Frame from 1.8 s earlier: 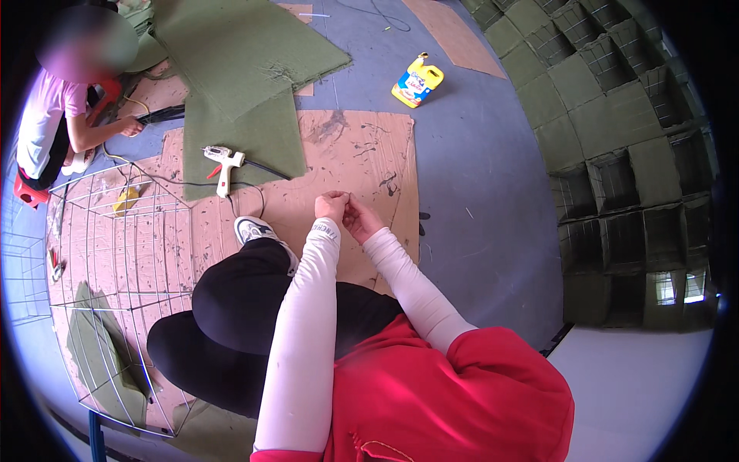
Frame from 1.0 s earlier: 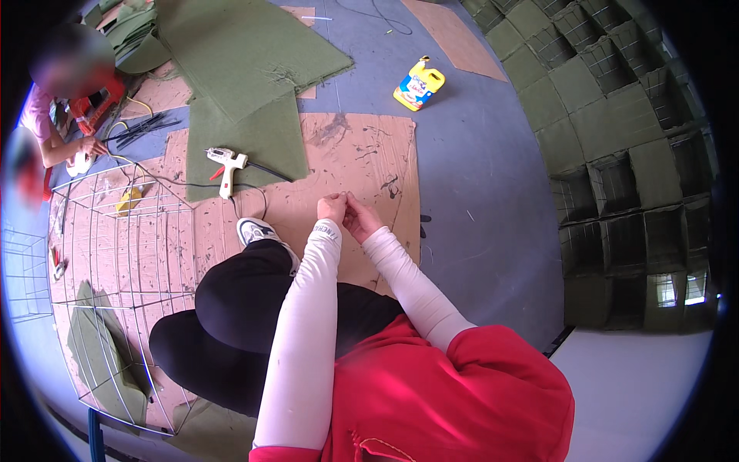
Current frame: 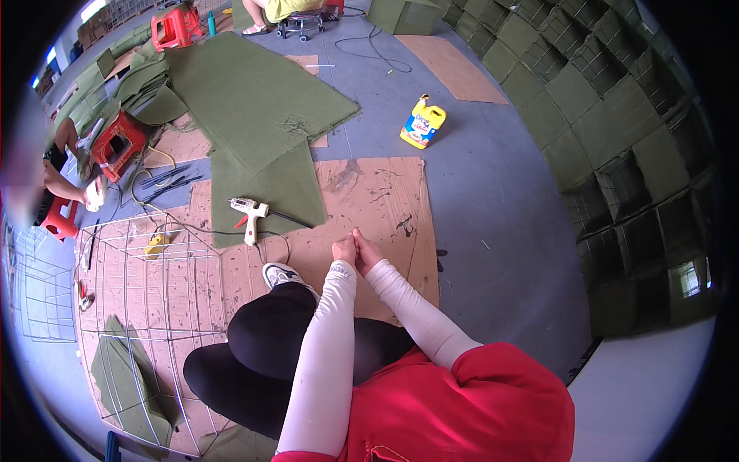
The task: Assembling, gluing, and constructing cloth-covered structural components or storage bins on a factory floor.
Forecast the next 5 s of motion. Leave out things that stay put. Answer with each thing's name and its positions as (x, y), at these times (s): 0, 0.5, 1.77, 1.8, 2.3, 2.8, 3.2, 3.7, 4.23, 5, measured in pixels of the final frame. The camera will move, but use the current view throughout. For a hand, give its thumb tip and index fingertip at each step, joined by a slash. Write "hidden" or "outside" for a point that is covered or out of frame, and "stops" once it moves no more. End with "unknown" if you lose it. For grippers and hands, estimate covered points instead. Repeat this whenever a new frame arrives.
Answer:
left hand: (350, 232)/(358, 240) (337, 234)/(348, 238) (361, 243)/(357, 238) (361, 245)/(356, 238) (372, 251)/(367, 247) (363, 247)/(359, 242) (335, 221)/(342, 224) (323, 207)/(337, 210) (325, 221)/(337, 223) (356, 212)/(359, 212)
right hand: (354, 230)/(349, 238) (344, 230)/(340, 237) (364, 230)/(361, 238) (363, 232)/(361, 240) (360, 234)/(362, 240) (357, 232)/(356, 238) (342, 226)/(336, 230) (331, 212)/(330, 219) (330, 230)/(332, 229) (362, 203)/(357, 212)

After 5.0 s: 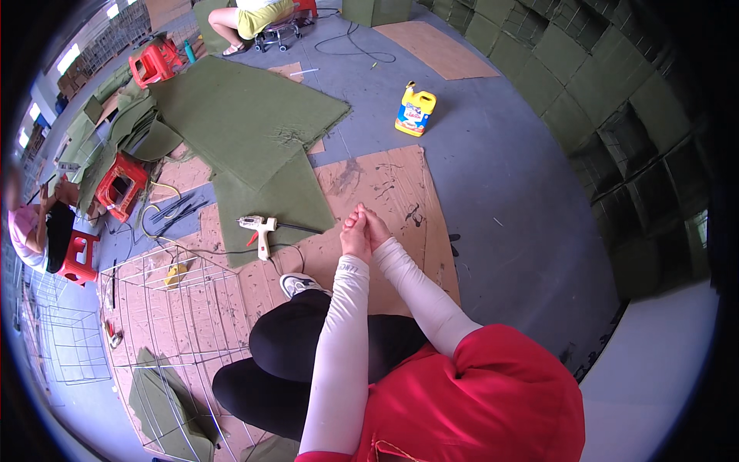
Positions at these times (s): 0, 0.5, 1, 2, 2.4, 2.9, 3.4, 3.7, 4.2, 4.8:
left hand: (358, 213)/(362, 212) (380, 244)/(380, 226) (372, 253)/(365, 227) (369, 253)/(357, 229) stops
right hand: (362, 203)/(359, 213) (378, 205)/(374, 215) (365, 227)/(354, 230) (364, 233)/(362, 230) stops

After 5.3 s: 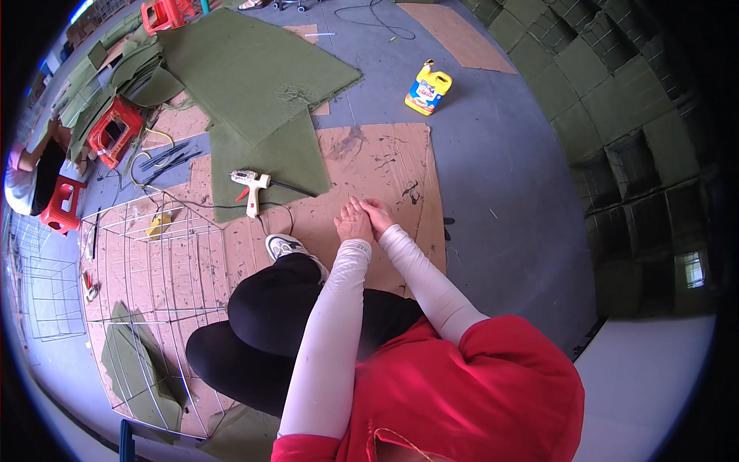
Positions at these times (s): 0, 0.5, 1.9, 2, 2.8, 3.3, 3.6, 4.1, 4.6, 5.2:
left hand: (364, 223)/(350, 198) (363, 221)/(350, 198) (363, 215)/(351, 197) (363, 216)/(352, 197) (337, 170)/(319, 130) (359, 175)/(357, 136) (360, 177)/(362, 140) (371, 180)/(368, 140) (356, 170)/(333, 142) (319, 157)/(336, 144)
right hand: (361, 201)/(358, 203) (360, 201)/(359, 203) (365, 201)/(363, 205) (365, 201)/(364, 205) (412, 139)/(404, 154) (369, 140)/(362, 134) (372, 144)/(368, 139) (377, 139)/(373, 138) (376, 131)/(376, 132) (386, 126)/(380, 135)

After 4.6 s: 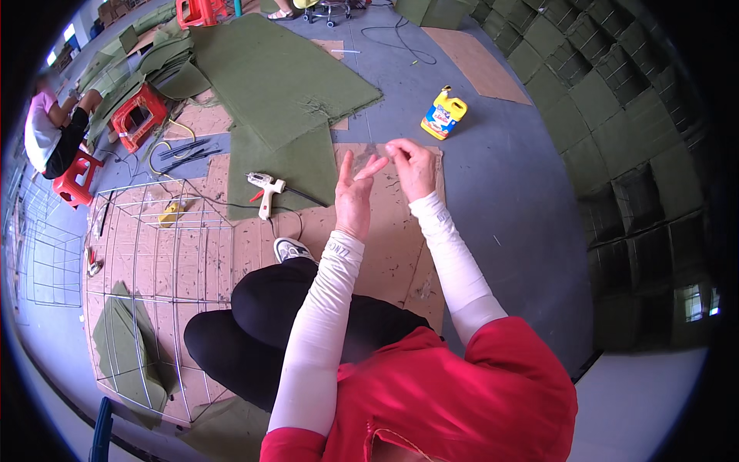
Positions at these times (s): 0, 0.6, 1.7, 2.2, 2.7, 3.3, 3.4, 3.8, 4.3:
left hand: (369, 180)/(351, 153) (337, 165)/(353, 155) (355, 175)/(378, 175) (369, 171)/(367, 154) (379, 178)/(375, 157) (363, 169)/(371, 162) (370, 176)/(372, 165) (363, 178)/(368, 173) (354, 172)/(362, 170)
right hand: (391, 147)/(391, 148) (400, 143)/(394, 151) (373, 191)/(372, 185) (388, 187)/(369, 163) (394, 192)/(374, 174) (390, 194)/(373, 177) (390, 196)/(377, 182) (381, 203)/(367, 190) (378, 206)/(358, 188)

